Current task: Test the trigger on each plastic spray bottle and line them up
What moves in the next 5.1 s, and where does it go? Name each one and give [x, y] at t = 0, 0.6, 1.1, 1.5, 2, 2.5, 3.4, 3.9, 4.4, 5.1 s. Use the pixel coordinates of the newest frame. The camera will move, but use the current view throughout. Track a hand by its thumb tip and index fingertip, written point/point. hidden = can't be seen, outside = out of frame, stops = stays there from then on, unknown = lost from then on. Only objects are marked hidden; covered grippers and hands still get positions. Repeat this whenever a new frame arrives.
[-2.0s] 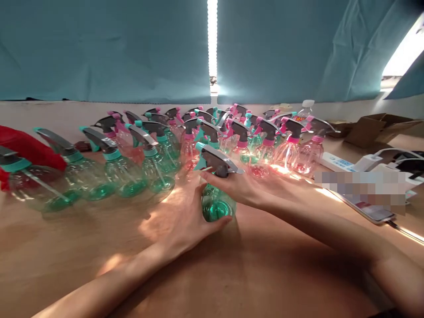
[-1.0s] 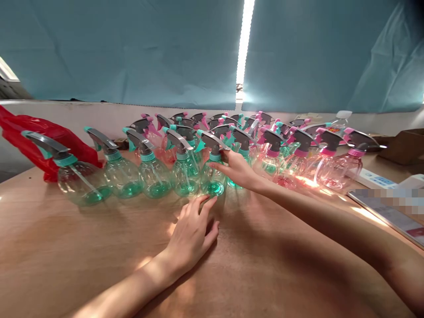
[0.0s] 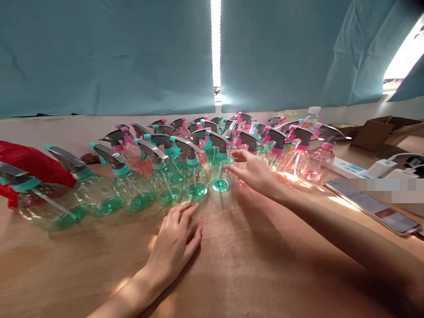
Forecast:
green spray bottle with teal trigger: [221, 168] [229, 173] [298, 210] [320, 199] [323, 180] [319, 178] [312, 175] stops
left hand: [196, 226]/[199, 208] [216, 224]/[214, 206] [276, 238]/[263, 200] [298, 231]/[284, 194] [274, 235]/[264, 197] [262, 231]/[258, 201] [260, 232]/[258, 205] stops
right hand: [225, 166]/[229, 156] [218, 174]/[225, 165] [285, 220]/[270, 195] [286, 181]/[285, 177] [284, 176]/[291, 172] unknown

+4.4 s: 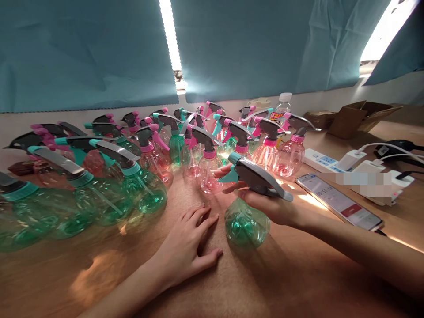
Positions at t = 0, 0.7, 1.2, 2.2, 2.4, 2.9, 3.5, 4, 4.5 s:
right hand: [237, 195]/[216, 173] [242, 196]/[217, 175] [243, 195]/[232, 191] [230, 189]/[213, 162] [229, 190]/[212, 163] [231, 191]/[215, 160] [233, 193]/[219, 165] [239, 192]/[221, 177] [243, 195]/[231, 189]

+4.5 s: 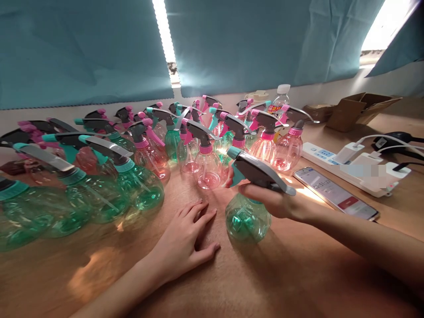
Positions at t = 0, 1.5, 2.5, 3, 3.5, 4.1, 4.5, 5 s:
right hand: [239, 190]/[227, 185] [224, 193]/[214, 178] [227, 194]/[214, 176] [231, 197]/[221, 182] [225, 190]/[219, 183] [225, 191]/[214, 179] [225, 190]/[215, 179] [229, 192]/[223, 186]

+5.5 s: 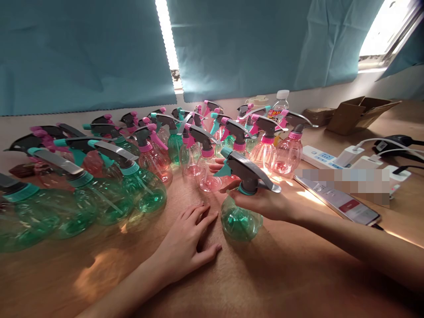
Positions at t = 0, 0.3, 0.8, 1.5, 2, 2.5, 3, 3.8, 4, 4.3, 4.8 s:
green spray bottle with teal trigger: [244, 206] [245, 206] [245, 207] [242, 212] [219, 207] [178, 181] [177, 173] stops
pink spray bottle with pink trigger: [208, 167] [208, 167] [208, 167] [208, 167] [208, 167] [208, 167] [208, 167] [207, 166] [208, 167] [214, 182] [251, 229]
left hand: [218, 245]/[219, 216] [217, 245]/[219, 216] [218, 244]/[219, 216] [214, 245]/[214, 219] [184, 262]/[195, 245] [178, 272]/[190, 252] [178, 272]/[188, 249] [203, 236]/[210, 218] [202, 235]/[209, 218] [199, 223]/[194, 196] [256, 263]/[241, 213]

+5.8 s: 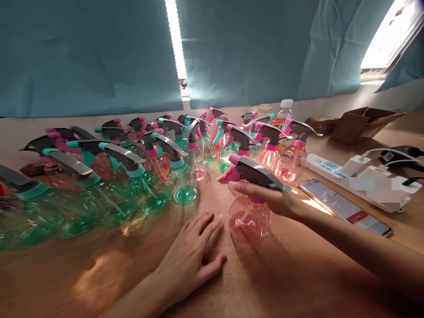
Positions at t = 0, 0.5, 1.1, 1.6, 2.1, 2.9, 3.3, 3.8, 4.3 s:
right hand: [230, 187]/[220, 168] [233, 185]/[224, 180] [235, 179]/[228, 174] [236, 180]/[227, 174] [232, 187]/[223, 169] [238, 198]/[216, 170] [236, 196]/[218, 174] [239, 197]/[221, 191] [242, 197]/[225, 184]

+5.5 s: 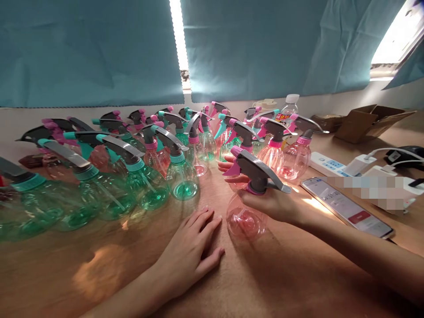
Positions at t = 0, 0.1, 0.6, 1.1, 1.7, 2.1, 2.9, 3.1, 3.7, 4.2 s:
right hand: [238, 193]/[217, 169] [239, 193]/[218, 171] [238, 194]/[220, 164] [239, 193]/[222, 173] [242, 194]/[225, 171] [243, 193]/[231, 179] [238, 191]/[222, 169] [237, 191]/[220, 172] [233, 189]/[222, 174] [231, 190]/[220, 158]

